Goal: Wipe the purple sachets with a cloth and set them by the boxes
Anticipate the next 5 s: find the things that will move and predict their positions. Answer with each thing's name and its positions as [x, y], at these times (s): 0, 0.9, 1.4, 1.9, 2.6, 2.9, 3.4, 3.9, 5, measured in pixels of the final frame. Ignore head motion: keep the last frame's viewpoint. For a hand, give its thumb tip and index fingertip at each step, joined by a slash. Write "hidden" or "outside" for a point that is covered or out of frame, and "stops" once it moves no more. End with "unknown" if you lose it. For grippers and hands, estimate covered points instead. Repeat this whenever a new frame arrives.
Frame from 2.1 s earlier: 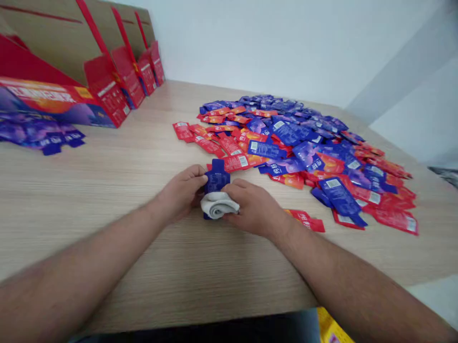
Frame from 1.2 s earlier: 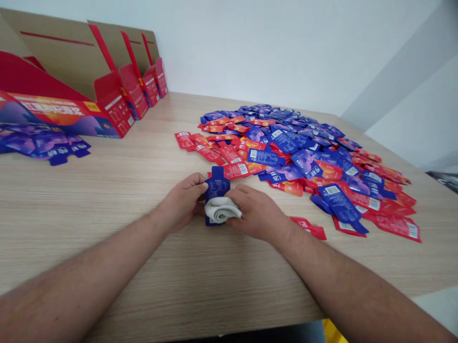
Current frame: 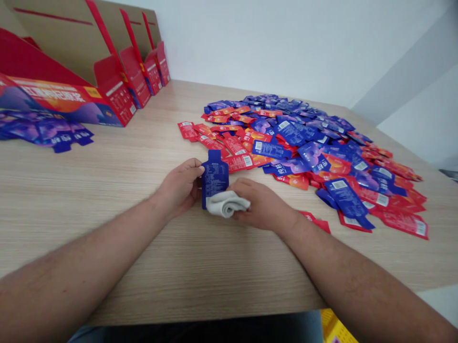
rolled white cloth: [227, 204] [241, 181] [240, 184] [244, 177] [240, 182] [237, 189] [226, 204] [228, 199] [228, 206]
purple sachet: [215, 181] [220, 204] [219, 213] [219, 210] [219, 209] [219, 207] [221, 192] [222, 183] [215, 182]
left hand: [208, 171]/[203, 172] [220, 186]/[214, 187] [222, 191]/[216, 194] [221, 190]/[214, 193] [221, 189]/[215, 191] [223, 187]/[218, 187] [219, 184]/[212, 183] [216, 181]/[211, 180] [208, 173]/[203, 172]
right hand: [229, 212]/[225, 201] [231, 186]/[234, 179] [231, 186]/[235, 178] [234, 184]/[235, 176] [231, 187]/[232, 178] [227, 195]/[230, 186] [226, 210]/[227, 201] stops

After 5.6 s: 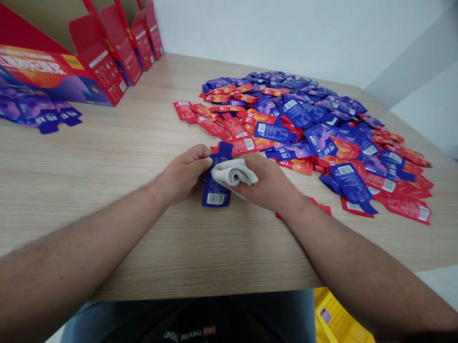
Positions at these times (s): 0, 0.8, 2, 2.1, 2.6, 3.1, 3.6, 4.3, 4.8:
rolled white cloth: [234, 174] [221, 198] [248, 157] [239, 171] [239, 169] [230, 181] [227, 192] [243, 163] [220, 203]
purple sachet: [217, 183] [222, 171] [222, 191] [220, 199] [222, 193] [223, 165] [213, 169] [222, 191] [224, 172]
left hand: [216, 163]/[208, 163] [217, 165]/[210, 165] [222, 174]/[213, 174] [223, 175]/[215, 175] [223, 172]/[216, 170] [217, 166]/[211, 164] [207, 158]/[200, 155] [223, 172]/[216, 172] [217, 167]/[212, 165]
right hand: [228, 180]/[233, 171] [226, 200]/[226, 190] [233, 166]/[235, 156] [229, 173]/[233, 163] [229, 176]/[231, 165] [227, 191]/[229, 183] [227, 198]/[225, 188] [229, 173]/[232, 162] [224, 205]/[224, 195]

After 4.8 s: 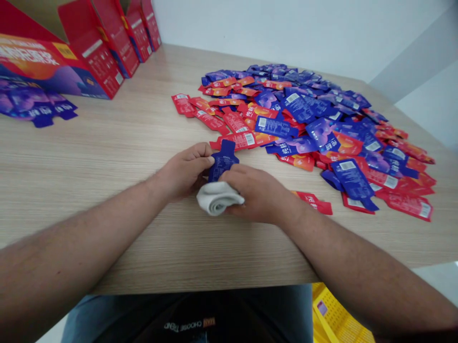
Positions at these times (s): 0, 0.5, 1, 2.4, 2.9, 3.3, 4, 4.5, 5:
rolled white cloth: [219, 198] [235, 168] [246, 152] [222, 190] [235, 169] [239, 161] [254, 152] [237, 169] [231, 173]
purple sachet: [223, 167] [213, 167] [220, 186] [220, 168] [217, 179] [217, 185] [213, 166] [46, 96] [44, 116]
left hand: [215, 162]/[210, 160] [208, 156]/[202, 153] [221, 169]/[212, 169] [216, 163]/[210, 161] [214, 160]/[207, 158] [218, 165]/[211, 163] [204, 150]/[198, 150] [1, 84]/[16, 90] [88, 133]/[102, 129]
right hand: [223, 200]/[223, 190] [225, 183]/[229, 174] [232, 163]/[235, 153] [224, 195]/[224, 184] [229, 182]/[229, 173] [229, 173]/[232, 164] [241, 155]/[244, 149] [232, 173]/[233, 169] [231, 180]/[228, 173]

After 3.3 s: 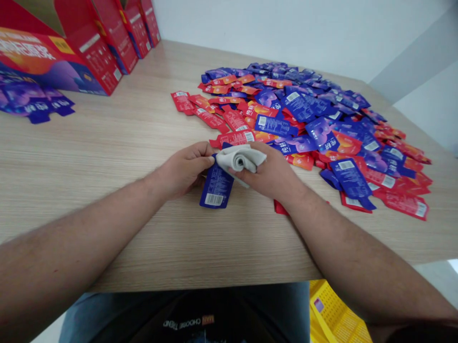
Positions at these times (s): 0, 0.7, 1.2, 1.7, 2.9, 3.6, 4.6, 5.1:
rolled white cloth: [240, 160] [254, 151] [237, 168] [231, 172] [211, 188] [214, 193] [232, 157] [227, 159]
purple sachet: [218, 184] [213, 164] [43, 91] [41, 113] stops
left hand: [218, 163]/[212, 162] [204, 148]/[198, 149] outside/[14, 85] [88, 130]/[101, 126] [274, 132]/[274, 123] unknown
right hand: [229, 172]/[233, 162] [242, 154]/[244, 148] [232, 171]/[234, 168] [231, 178]/[229, 172] [217, 196]/[212, 179] [218, 199]/[217, 188] [224, 164]/[225, 155] [222, 167]/[223, 159]

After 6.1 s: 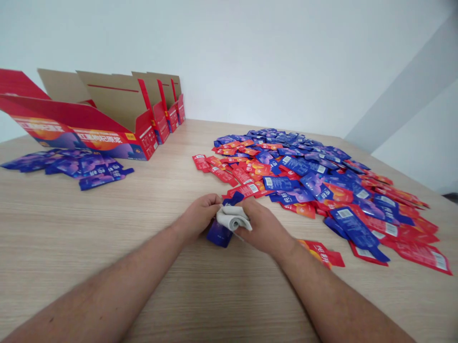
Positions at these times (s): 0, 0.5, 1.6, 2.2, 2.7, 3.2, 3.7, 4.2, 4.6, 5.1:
rolled white cloth: [234, 219] [241, 209] [244, 205] [245, 203] [238, 211] [247, 202] [252, 197] [248, 200] [248, 199] [244, 207]
right hand: [236, 219]/[236, 211] [237, 216]/[238, 209] [237, 214]/[238, 207] [236, 213]/[237, 205] [236, 214]/[238, 207] [240, 206]/[241, 199] [241, 204]/[241, 195] [240, 207]/[239, 197] [240, 207]/[239, 197] [235, 213]/[236, 204]

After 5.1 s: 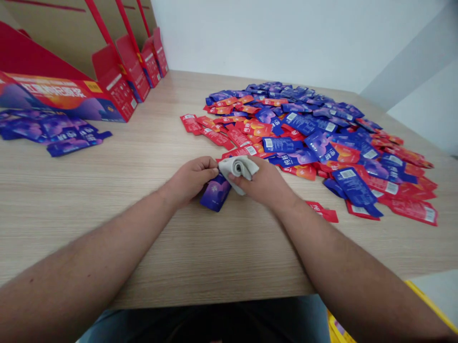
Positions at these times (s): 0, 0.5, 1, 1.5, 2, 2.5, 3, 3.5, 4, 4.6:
rolled white cloth: [238, 170] [227, 184] [231, 178] [222, 192] [224, 190] [230, 181] [224, 190] [221, 192] [227, 183] [224, 185]
purple sachet: [217, 190] [212, 193] [215, 184] [218, 175] [219, 174] [216, 187] [220, 172] [221, 173] [217, 171] [213, 170]
right hand: [229, 177]/[230, 168] [224, 188]/[228, 182] [228, 188]/[231, 181] [225, 196]/[225, 188] [224, 197]/[224, 190] [223, 194]/[225, 187] [222, 198]/[224, 189] [221, 196]/[223, 187] [226, 191]/[226, 182] [225, 194]/[225, 186]

